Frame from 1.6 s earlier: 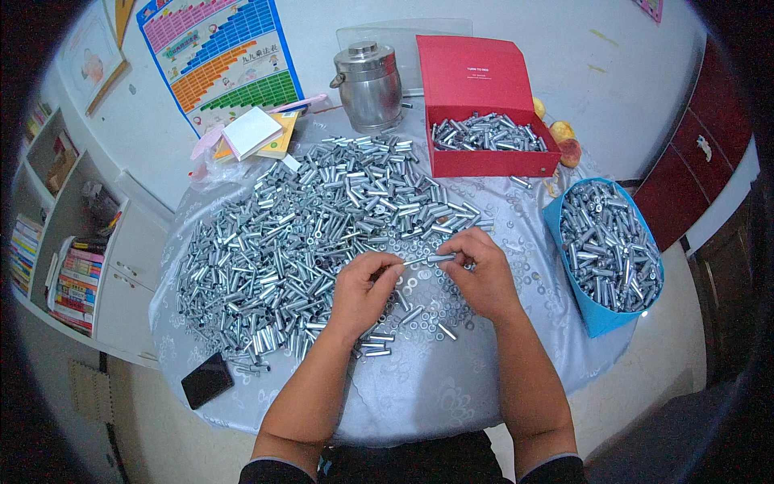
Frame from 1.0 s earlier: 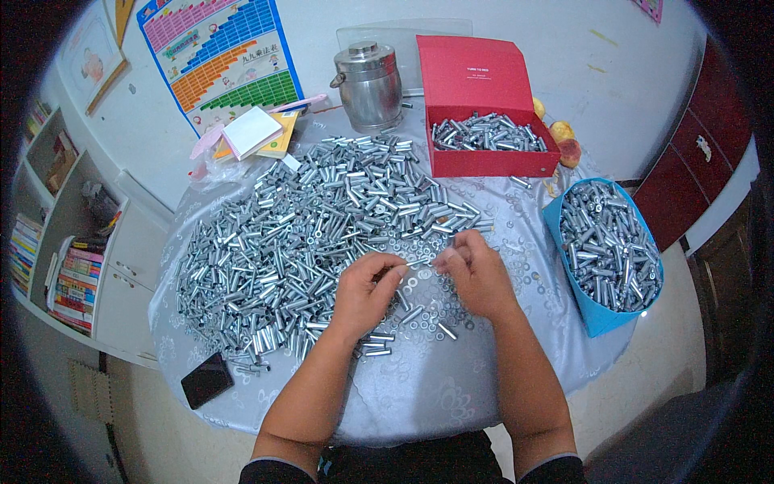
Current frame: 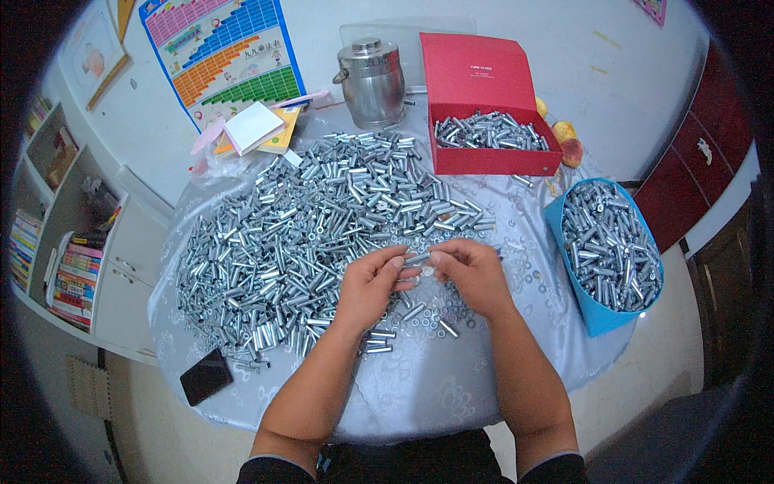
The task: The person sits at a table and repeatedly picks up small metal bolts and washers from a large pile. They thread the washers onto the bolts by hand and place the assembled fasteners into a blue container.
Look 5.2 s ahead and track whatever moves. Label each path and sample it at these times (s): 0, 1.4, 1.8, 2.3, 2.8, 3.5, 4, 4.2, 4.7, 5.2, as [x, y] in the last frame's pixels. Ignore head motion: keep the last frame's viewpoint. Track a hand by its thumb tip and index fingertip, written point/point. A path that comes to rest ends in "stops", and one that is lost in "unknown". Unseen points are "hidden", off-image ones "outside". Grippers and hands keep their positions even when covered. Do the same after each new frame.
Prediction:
left hand: [403, 261]/[407, 250] [390, 257]/[399, 250] [397, 261]/[407, 257] [395, 255]/[406, 252] [388, 250]/[397, 246] [391, 252]/[400, 250] [394, 254]/[403, 251] [396, 256]/[406, 254] stops
right hand: [436, 258]/[433, 255] [442, 248]/[439, 248] [438, 248]/[432, 250] [438, 255]/[434, 248] [441, 275]/[445, 265] [444, 280]/[449, 272] [442, 256]/[444, 246] [438, 263]/[438, 249] [439, 257]/[437, 259] [440, 248]/[435, 254]

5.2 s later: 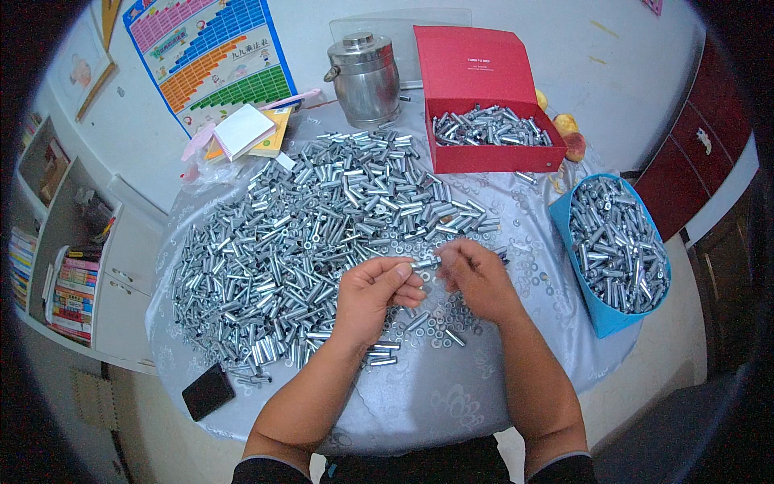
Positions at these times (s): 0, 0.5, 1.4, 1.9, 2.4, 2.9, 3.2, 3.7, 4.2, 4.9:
silver expansion bolt: [424, 264] [427, 265] [426, 265] [426, 264] [427, 268] [425, 268] [436, 282] [557, 285] hidden hidden
left hand: [403, 266]/[412, 263] [405, 267]/[415, 266] [403, 266]/[414, 264] [403, 266]/[413, 264] [404, 268]/[414, 264] [408, 271]/[415, 261] [426, 285]/[433, 276] [542, 278]/[547, 269] [553, 241]/[556, 238] [369, 257]/[368, 252]
right hand: [444, 254]/[439, 260] [444, 255]/[440, 265] [442, 262]/[443, 277] [442, 262]/[444, 275] [442, 256]/[442, 273] [434, 274]/[429, 264] [453, 291]/[451, 282] [557, 299]/[564, 283] [627, 287]/[640, 273] [450, 260]/[454, 255]

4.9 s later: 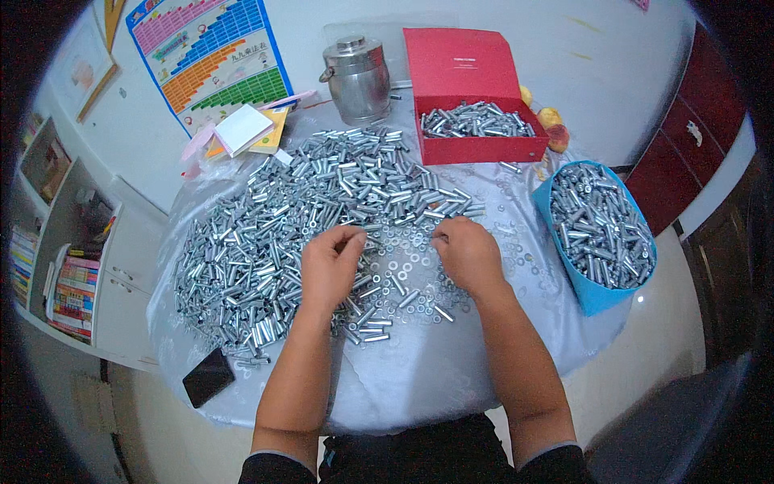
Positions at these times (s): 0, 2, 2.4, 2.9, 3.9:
left hand: [361, 240]/[360, 237] [398, 238]/[407, 240] [398, 237]/[403, 229] [385, 233]/[391, 232] [386, 236]/[396, 235]
right hand: [437, 243]/[440, 239] [420, 240]/[422, 233] [428, 231]/[423, 234] [431, 266]/[435, 258] [431, 233]/[429, 230]

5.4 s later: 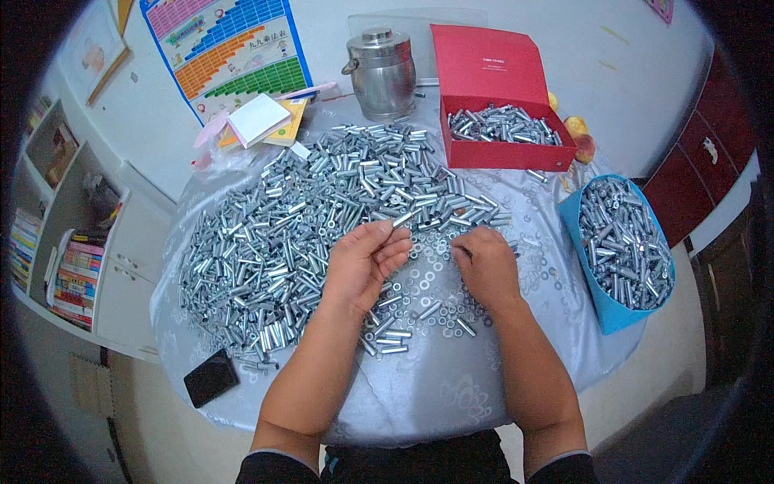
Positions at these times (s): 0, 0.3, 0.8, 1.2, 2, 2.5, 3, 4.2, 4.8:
silver expansion bolt: [403, 219] [398, 218] [402, 222] [423, 233] [432, 241] [430, 240] [408, 228] [428, 239] [433, 244]
left hand: [382, 224]/[392, 227] [379, 223]/[388, 225] [383, 225]/[391, 228] [400, 235]/[410, 239] [408, 242]/[418, 246] [409, 240]/[418, 246] [389, 230]/[398, 234] [406, 238]/[415, 243] [412, 241]/[419, 245]
right hand: [455, 253]/[457, 246] [423, 264]/[426, 257] [431, 262]/[435, 260] [460, 231]/[458, 227] [457, 233]/[450, 235] [450, 243]/[448, 233] [453, 262]/[454, 250] [454, 244]/[450, 231] [454, 238]/[451, 249]

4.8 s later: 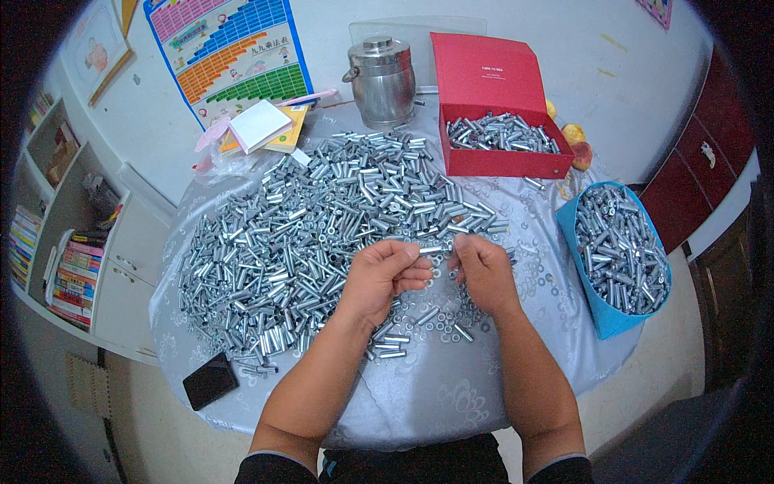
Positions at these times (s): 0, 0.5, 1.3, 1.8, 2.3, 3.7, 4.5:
silver expansion bolt: [432, 250] [433, 252] [431, 250] [431, 251] [435, 255] [582, 265] hidden
right hand: [452, 244]/[450, 255] [451, 248]/[452, 265] [451, 246]/[450, 262] [453, 245]/[453, 268] [450, 247]/[448, 260] [587, 281]/[595, 268] [468, 258]/[476, 246]

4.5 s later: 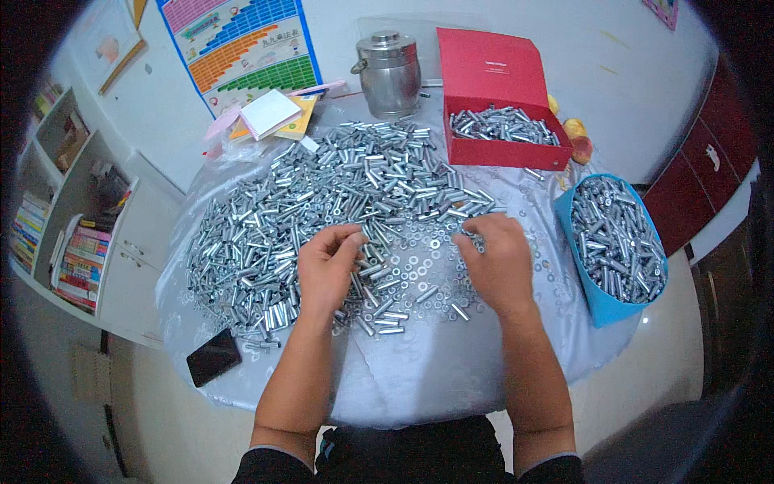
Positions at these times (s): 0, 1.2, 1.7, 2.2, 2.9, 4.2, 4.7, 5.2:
silver metal sleeve: hidden [384, 260] [385, 258] [385, 261] [403, 264] [377, 260] [381, 257] [386, 257]
silver threaded bolt: hidden [431, 222] [434, 228] [422, 247] [411, 249] [367, 251] hidden hidden
left hand: [361, 239]/[363, 234] [385, 272]/[382, 257] [383, 263]/[386, 244] [378, 260]/[384, 247] [396, 277]/[398, 262] [364, 252]/[364, 246] [364, 252]/[368, 252] [366, 253]/[372, 255]
right hand: [465, 240]/[472, 228] [432, 238]/[432, 215] [431, 243]/[436, 222] [434, 236]/[434, 227] [420, 250]/[420, 240] [430, 273]/[430, 267] [420, 260]/[424, 260] [410, 256]/[407, 253]

